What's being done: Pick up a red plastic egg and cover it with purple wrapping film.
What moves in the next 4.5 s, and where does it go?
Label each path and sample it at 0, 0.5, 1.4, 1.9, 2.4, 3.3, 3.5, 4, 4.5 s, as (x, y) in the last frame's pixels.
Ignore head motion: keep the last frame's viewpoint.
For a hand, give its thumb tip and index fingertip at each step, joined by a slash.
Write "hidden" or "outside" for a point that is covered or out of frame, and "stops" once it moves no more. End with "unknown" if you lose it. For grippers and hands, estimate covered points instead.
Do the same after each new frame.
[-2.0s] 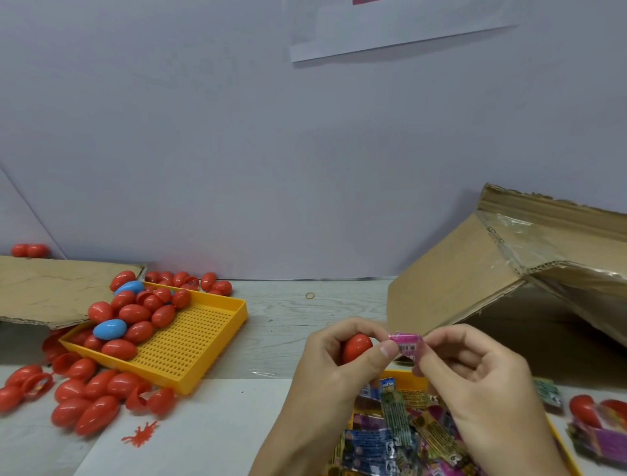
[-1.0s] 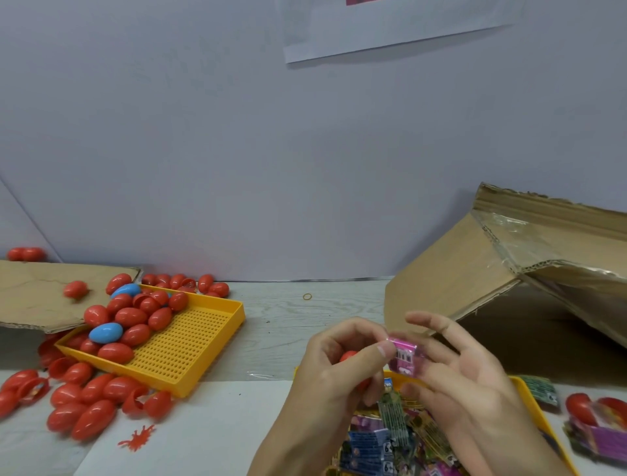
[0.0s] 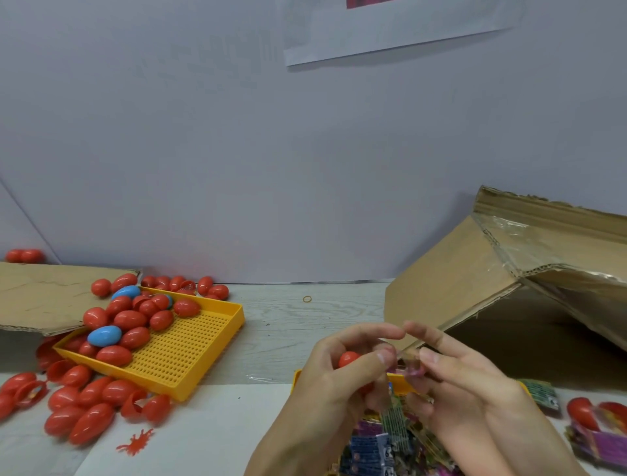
red plastic egg: (350, 361) (352, 365) (350, 361) (359, 345) (360, 340) (354, 326) (372, 331) (392, 348) (387, 345)
purple wrapping film: (409, 367) (395, 381) (394, 368) (421, 343) (421, 343) (423, 341) (424, 338) (415, 342) (407, 343)
left hand: (398, 362)/(409, 341) (395, 368)/(404, 341) (397, 361)/(393, 361) (374, 356)/(382, 343) (393, 347)/(361, 326) (347, 315)/(379, 329) (382, 336)/(379, 318) (398, 343)/(392, 339) (404, 350)/(399, 339)
right hand: (424, 370)/(390, 334) (399, 364)/(386, 392) (399, 372)/(381, 381) (429, 341)/(417, 344) (435, 340)/(420, 326) (434, 337)/(422, 324) (437, 338)/(423, 325) (423, 346)/(412, 338) (405, 362)/(410, 353)

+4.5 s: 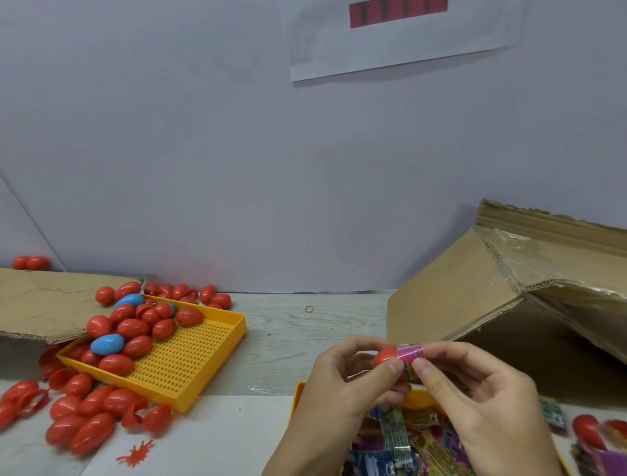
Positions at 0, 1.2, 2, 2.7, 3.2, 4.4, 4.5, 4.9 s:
red plastic egg: (390, 358) (394, 368) (387, 364) (395, 368) (399, 368) (389, 369) (389, 367) (394, 364)
purple wrapping film: (409, 357) (413, 361) (406, 355) (412, 361) (411, 360) (396, 360) (396, 358) (400, 355)
left hand: (407, 364)/(402, 352) (427, 385)/(402, 365) (413, 370)/(400, 356) (417, 372)/(401, 361) (413, 356)/(405, 359) (415, 365)/(414, 352) (416, 367)/(415, 352) (418, 361)/(420, 349)
right hand: (408, 376)/(413, 367) (417, 369)/(423, 350) (398, 399)/(398, 343) (385, 411)/(398, 340) (390, 410)/(395, 348) (385, 410)/(387, 345) (387, 409)/(389, 341) (386, 405)/(401, 333)

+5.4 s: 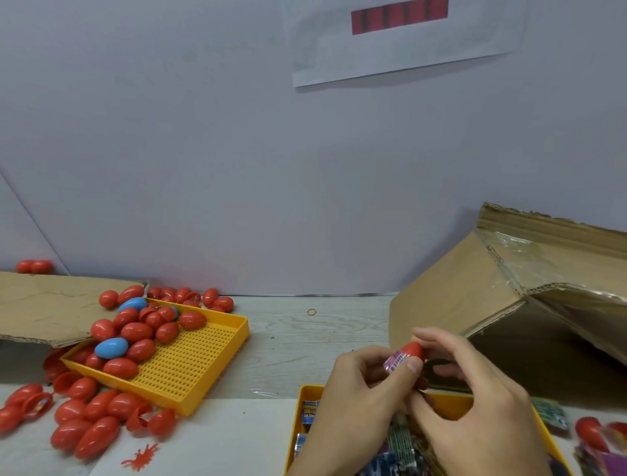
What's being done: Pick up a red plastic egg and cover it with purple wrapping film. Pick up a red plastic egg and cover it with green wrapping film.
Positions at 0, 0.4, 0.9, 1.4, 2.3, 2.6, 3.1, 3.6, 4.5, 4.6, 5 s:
red plastic egg: (407, 355) (407, 356) (394, 367) (395, 367) (412, 355) (403, 348) (393, 285) (609, 242) hidden hidden hidden
purple wrapping film: (397, 361) (398, 360) (390, 367) (392, 368) (411, 354) (402, 346) (387, 274) (614, 238) hidden hidden hidden
red plastic egg: (192, 321) (192, 321) (192, 321) (192, 321) (192, 321) (192, 321) (192, 321) (192, 321) (270, 306) (279, 305) (323, 297)
green wrapping film: (402, 442) (402, 442) (402, 442) (402, 442) (402, 442) (402, 442) (402, 442) (402, 442) (402, 442) (400, 437) (394, 423)
left hand: (422, 359)/(425, 362) (418, 353)/(428, 360) (409, 351)/(427, 365) (415, 354)/(419, 364) (395, 350)/(436, 372) (397, 344)/(432, 357) (399, 268)/(383, 280) (466, 220)/(437, 221) (196, 308)/(199, 299) (205, 296)/(206, 299) (337, 286)/(321, 286)
right hand: (395, 405)/(402, 340) (396, 405)/(404, 354) (392, 412)/(399, 352) (381, 414)/(403, 358) (396, 393)/(412, 342) (398, 382)/(423, 318) (406, 370)/(421, 323) (417, 379)/(426, 342) (394, 412)/(382, 398) (358, 418)/(359, 407) (354, 420)/(352, 386)

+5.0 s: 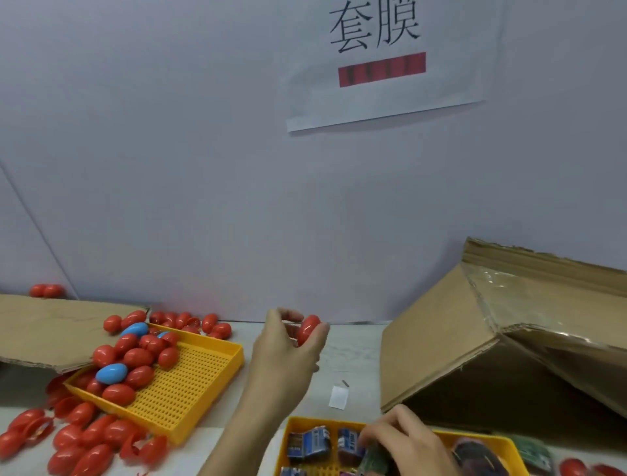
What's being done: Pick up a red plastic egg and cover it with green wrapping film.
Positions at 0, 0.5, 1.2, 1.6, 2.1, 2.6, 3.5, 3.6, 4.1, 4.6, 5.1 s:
red plastic egg: (309, 330) (315, 372) (334, 385) (334, 387) (342, 391) (348, 395) (335, 358) (333, 355) (336, 352) (333, 352) (313, 351)
green wrapping film: (374, 459) (378, 448) (384, 405) (386, 388) (382, 391) (388, 397) (394, 399) stops
left hand: (324, 318)/(309, 318) (321, 362)/(321, 363) (374, 379)/(368, 385) (376, 373)/(376, 383) (385, 376)/(378, 404) (392, 382)/(381, 411) (370, 359)/(343, 341) (365, 354)/(343, 339) (350, 345)/(345, 338) (340, 349)/(347, 336) (316, 346)/(350, 337)
right hand: (335, 455)/(337, 420) (350, 424)/(345, 396) (396, 413)/(390, 375) (393, 426)/(387, 383) (375, 426)/(379, 379) (378, 427)/(379, 396) (389, 418)/(389, 385) stops

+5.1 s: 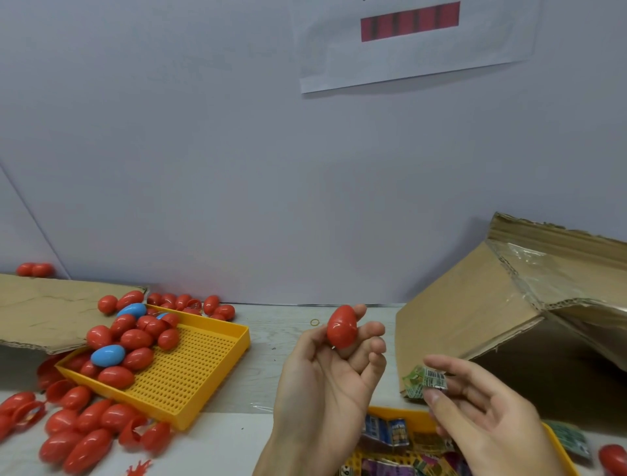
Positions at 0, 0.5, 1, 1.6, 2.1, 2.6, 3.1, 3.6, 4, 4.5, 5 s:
red plastic egg: (342, 327) (358, 361) (370, 370) (378, 377) (367, 369) (375, 373) (365, 369) (385, 381) (382, 380) (375, 373) (373, 372)
green wrapping film: (425, 382) (423, 384) (416, 378) (420, 381) (414, 386) (425, 362) (395, 348) (427, 385) (432, 377) (425, 372) (422, 372)
left hand: (338, 324)/(377, 314) (368, 364)/(362, 343) (408, 365)/(418, 360) (419, 369)/(427, 368) (407, 374)/(410, 377) (437, 376)/(417, 353) (389, 355)/(393, 372) (418, 366)/(422, 371) (415, 363)/(418, 369) (412, 355)/(417, 364) (412, 353)/(420, 359)
right hand: (416, 404)/(418, 365) (416, 402)/(418, 363) (415, 408)/(418, 361) (429, 379)/(417, 369) (423, 391)/(402, 405) (444, 350)/(407, 373) (406, 386)/(379, 374) (426, 382)/(444, 350) (416, 387)/(434, 339) (427, 372)/(431, 349) (420, 377)/(421, 373)

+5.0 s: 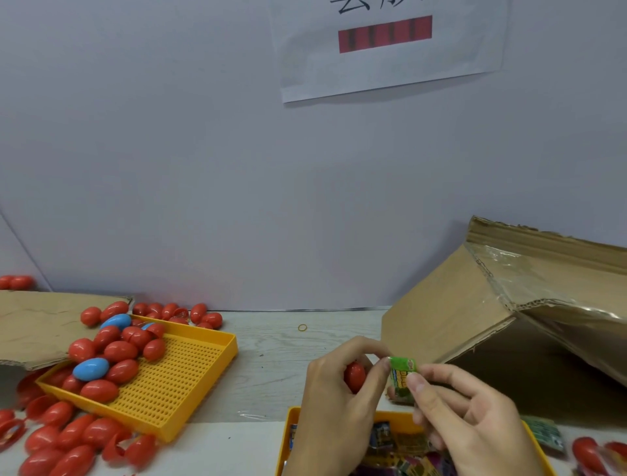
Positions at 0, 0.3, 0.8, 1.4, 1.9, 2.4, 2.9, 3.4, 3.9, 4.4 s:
red plastic egg: (356, 376) (358, 376) (376, 356) (392, 368) (385, 368) (389, 363) (396, 383) (390, 368) (402, 377) (404, 377)
green wrapping film: (403, 375) (416, 374) (429, 363) (429, 366) (410, 363) (414, 361) (416, 364) (407, 363) (421, 374) (423, 373)
left hand: (393, 356)/(400, 362) (397, 368)/(397, 356) (390, 365)/(375, 342) (401, 380)/(395, 353) (408, 375)/(395, 360) (405, 371)/(392, 354) (405, 374)/(397, 371) (409, 376)/(394, 359) (426, 405)/(404, 366) (430, 395)/(402, 353)
right hand: (400, 380)/(402, 375) (407, 380)/(409, 375) (420, 373)/(423, 374) (423, 373)/(431, 369) (397, 395)/(405, 380) (396, 406)/(400, 380) (402, 388)/(401, 369) (401, 385)/(408, 372) (415, 376)/(420, 368) (418, 376)/(423, 369)

